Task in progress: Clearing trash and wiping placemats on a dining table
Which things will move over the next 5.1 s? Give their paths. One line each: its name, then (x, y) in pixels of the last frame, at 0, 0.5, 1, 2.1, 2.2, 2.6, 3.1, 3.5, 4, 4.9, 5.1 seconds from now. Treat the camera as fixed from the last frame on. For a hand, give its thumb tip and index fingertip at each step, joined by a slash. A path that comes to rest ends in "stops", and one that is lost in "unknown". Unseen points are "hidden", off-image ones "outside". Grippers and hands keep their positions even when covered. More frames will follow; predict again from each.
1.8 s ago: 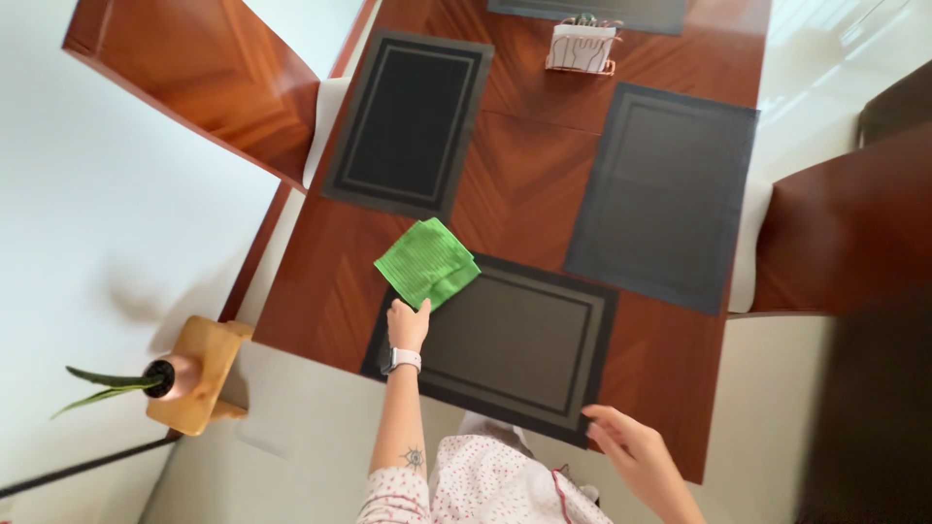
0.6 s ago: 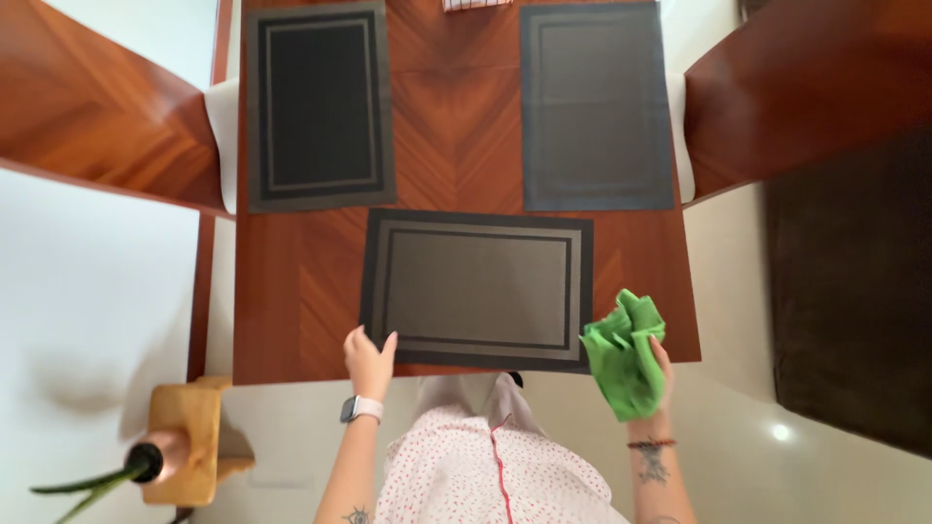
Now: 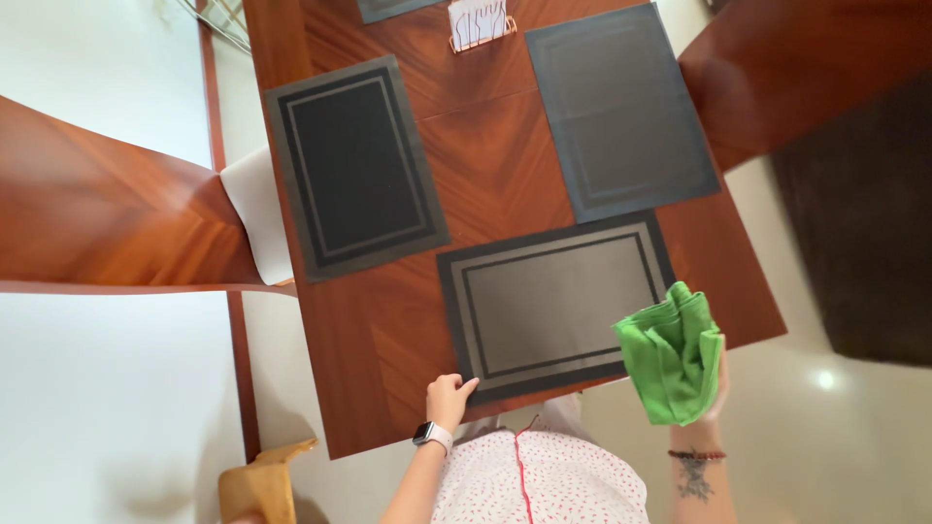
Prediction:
green cleaning cloth: (671, 355) (469, 320) (682, 255) (675, 283) (596, 287) (460, 299) (573, 354) (472, 306) (481, 328) (511, 290) (646, 285)
gray placemat with dark border: (559, 307) (560, 301) (551, 315) (558, 313) (563, 313) (558, 306) (564, 318) (561, 310) (562, 310) (551, 326) (546, 329)
left hand: (476, 381)/(454, 399) (475, 397)/(466, 410) (473, 404)/(463, 421) (478, 403)/(462, 423) (478, 403)/(463, 421) (480, 405)/(472, 417) (479, 404)/(467, 423) (478, 405)/(475, 418) (482, 406)/(474, 419) (466, 408)/(457, 427) (459, 404)/(448, 426)
right hand: (685, 334)/(681, 304) (445, 338)/(443, 308) (667, 243)/(670, 234) (650, 298)/(661, 282) (566, 289)/(567, 259) (439, 332)/(428, 312) (579, 374)/(573, 373) (443, 328)/(443, 310) (460, 347)/(446, 329) (491, 305)/(476, 285) (616, 277)/(626, 258)

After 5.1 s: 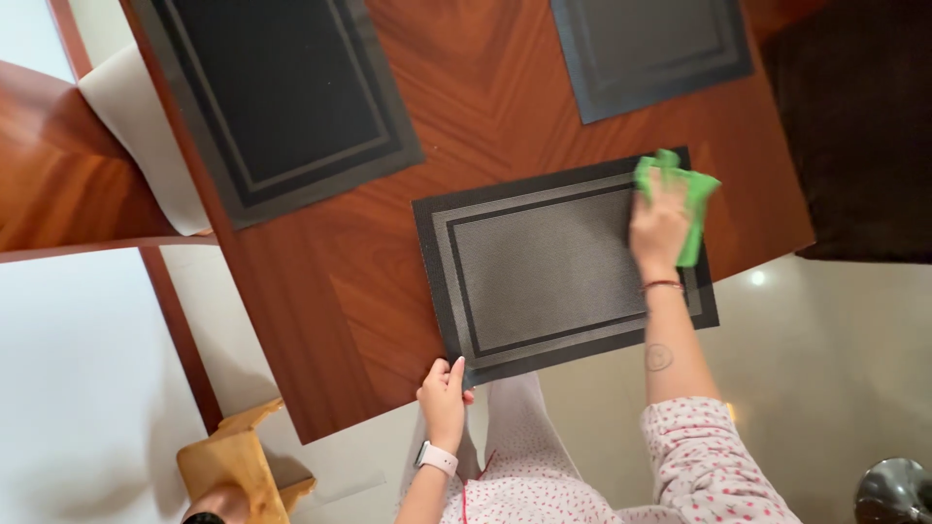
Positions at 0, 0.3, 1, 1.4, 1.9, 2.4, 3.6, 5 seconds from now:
green cleaning cloth: (676, 201) (622, 247) (443, 347) (640, 275) (459, 231) (466, 216) (761, 470) outside
gray placemat with dark border: (564, 263) (568, 267) (548, 265) (526, 263) (520, 263) (502, 260) hidden outside
left hand: (460, 360)/(450, 388) (463, 361)/(449, 385) (431, 374)/(442, 371) (428, 367)/(434, 387) (428, 367)/(438, 385) (428, 367)/(436, 384) outside outside
right hand: (638, 193)/(651, 168) (580, 239)/(601, 213) (414, 382)/(398, 362) (606, 265)/(619, 243) (435, 254)/(424, 222) (437, 232)/(430, 198) (761, 459)/(748, 473) outside

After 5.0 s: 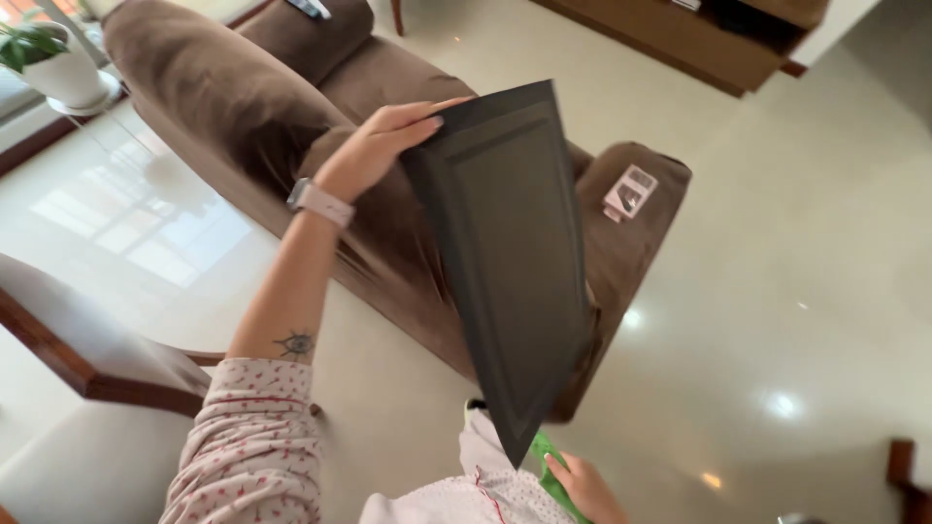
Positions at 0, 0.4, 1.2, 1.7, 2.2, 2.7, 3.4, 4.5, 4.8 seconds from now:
green cleaning cloth: (555, 473) (572, 325) (397, 506) outside outside outside outside outside outside
gray placemat with dark border: (504, 255) (480, 181) (443, 252) hidden hidden hidden hidden hidden hidden
left hand: (439, 129)/(465, 105) (489, 266)/(480, 227) (307, 375)/(274, 361) outside outside outside outside outside outside
right hand: (545, 456)/(561, 478) (564, 307)/(555, 319) (395, 521)/(351, 479) outside outside outside outside outside outside

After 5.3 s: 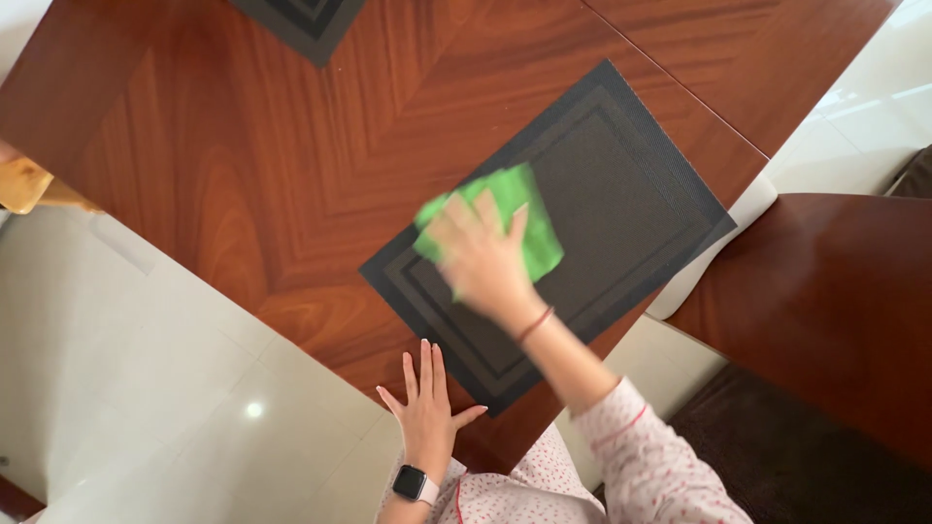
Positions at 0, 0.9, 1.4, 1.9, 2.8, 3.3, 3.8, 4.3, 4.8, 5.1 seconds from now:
green cleaning cloth: (491, 227) (568, 296) (421, 284) (555, 261) (489, 378) outside outside outside outside outside
gray placemat with dark border: (550, 233) (498, 276) (506, 259) (501, 257) (501, 257) (508, 284) (490, 366) outside outside outside
left hand: (485, 409)/(433, 349) (468, 425)/(416, 366) (451, 422)/(404, 376) (451, 419)/(403, 374) (444, 432)/(399, 374) (377, 298)/(339, 261) (400, 429)/(394, 420) outside outside outside
right hand: (453, 259)/(439, 224) (521, 306)/(527, 270) (393, 326)/(372, 298) (502, 269)/(504, 234) (458, 403)/(445, 373) (489, 493)/(474, 487) outside outside outside outside

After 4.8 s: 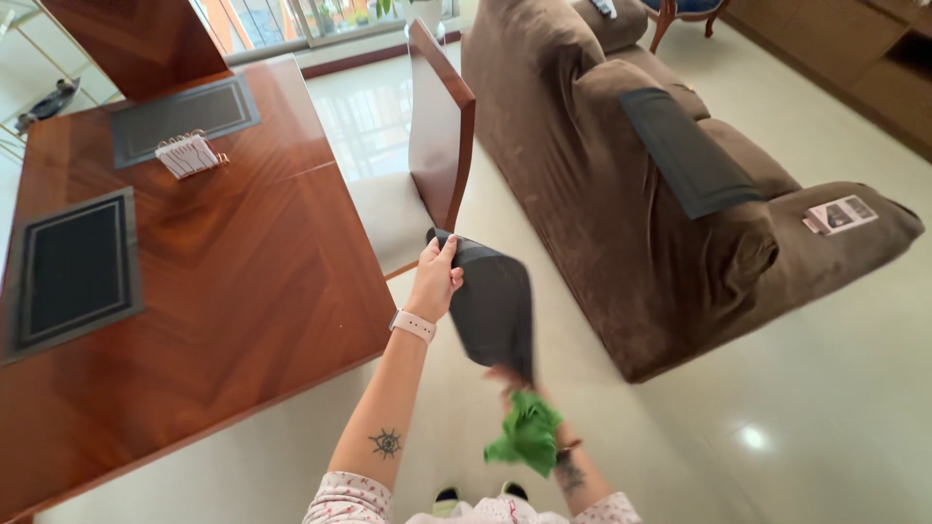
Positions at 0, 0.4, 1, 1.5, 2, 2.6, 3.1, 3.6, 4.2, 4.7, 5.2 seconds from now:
green cleaning cloth: (526, 432) (706, 366) (651, 439) (697, 448) (627, 314) (778, 124) (744, 233) (734, 250) (653, 202) (329, 181) (191, 473)
gray placemat with dark border: (492, 306) (619, 264) (562, 382) (597, 346) (561, 298) (732, 35) (691, 149) (678, 160) (700, 135) hidden hidden
left hand: (454, 234)/(449, 250) (482, 288)/(471, 297) (490, 361)/(488, 372) (545, 365)/(528, 372) (559, 277)/(547, 281) (684, 111)/(677, 120) (673, 193)/(671, 197) (667, 209)/(662, 215) (700, 226)/(702, 232) (584, 307)/(574, 316) unknown
right hand: (521, 368)/(483, 376) (704, 308)/(709, 309) (634, 397)/(631, 409) (684, 397)/(662, 399) (620, 288)/(619, 291) (783, 116)/(789, 81) (735, 206)/(737, 212) (724, 219)/(719, 233) (640, 179)/(634, 185) (320, 140)/(312, 156) (169, 469)/(169, 467)

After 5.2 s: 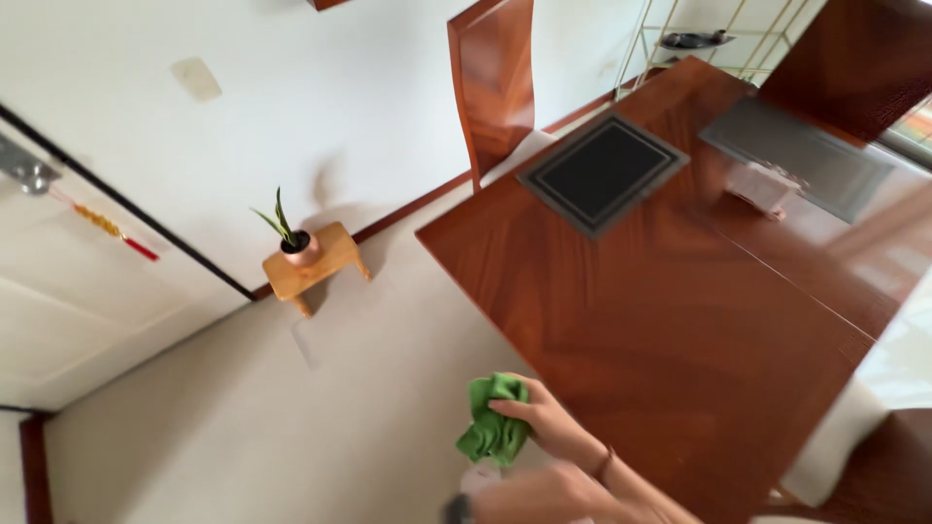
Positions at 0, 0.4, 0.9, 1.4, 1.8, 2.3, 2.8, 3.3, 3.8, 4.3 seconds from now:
green cleaning cloth: (494, 419) (392, 229) (398, 164) (554, 154) (573, 176) (622, 138) (624, 138) (633, 123) (610, 166) (593, 195)
black placemat with gray border: (603, 172) (603, 172) (603, 172) (603, 172) (603, 172) (603, 172) (603, 172) (613, 162) (603, 204) (599, 218)
right hand: (494, 401)/(491, 390) (393, 229)/(381, 224) (394, 172)/(411, 168) (540, 151)/(565, 158) (555, 162)/(582, 168) (598, 129)/(619, 122) (599, 135)/(615, 124) (610, 117)/(623, 110) (604, 161)/(612, 160) (585, 175)/(604, 182)

